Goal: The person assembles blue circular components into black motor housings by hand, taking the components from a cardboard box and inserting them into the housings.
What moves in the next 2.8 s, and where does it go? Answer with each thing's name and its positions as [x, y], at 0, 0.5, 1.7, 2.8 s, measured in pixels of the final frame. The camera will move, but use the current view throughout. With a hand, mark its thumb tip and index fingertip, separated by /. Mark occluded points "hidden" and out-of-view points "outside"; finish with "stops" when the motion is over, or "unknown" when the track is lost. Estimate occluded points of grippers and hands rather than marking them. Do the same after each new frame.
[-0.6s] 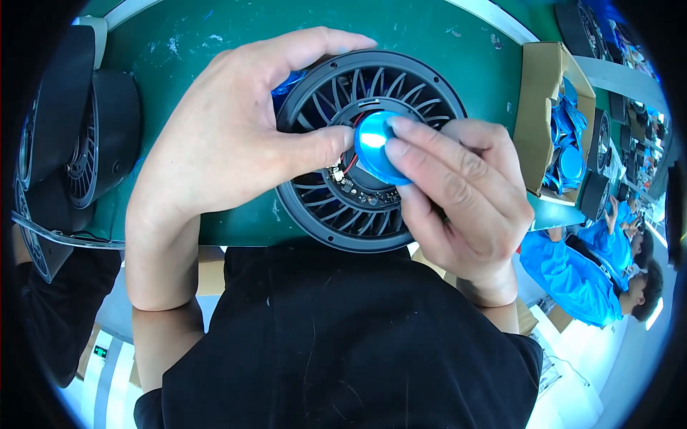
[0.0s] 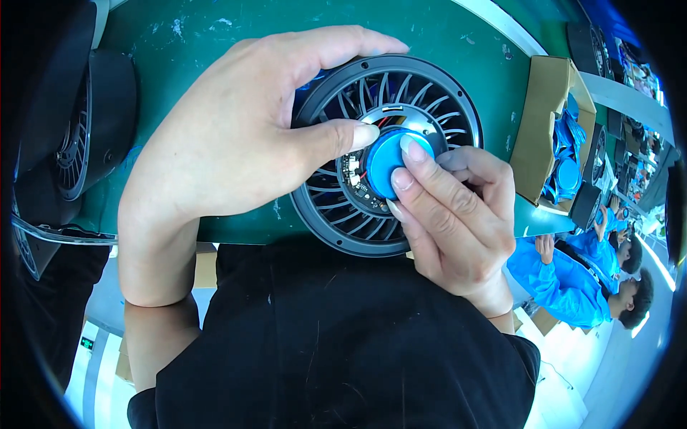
black round motor housing: [386, 156] [383, 160] [394, 155] [363, 140]
left hand: [365, 132]/[391, 54] [400, 130]/[422, 67] [384, 169]/[411, 118] [319, 157]/[287, 132]
right hand: [404, 202]/[403, 174] [412, 190]/[400, 160] [422, 165]/[426, 165] [409, 200]/[397, 157]

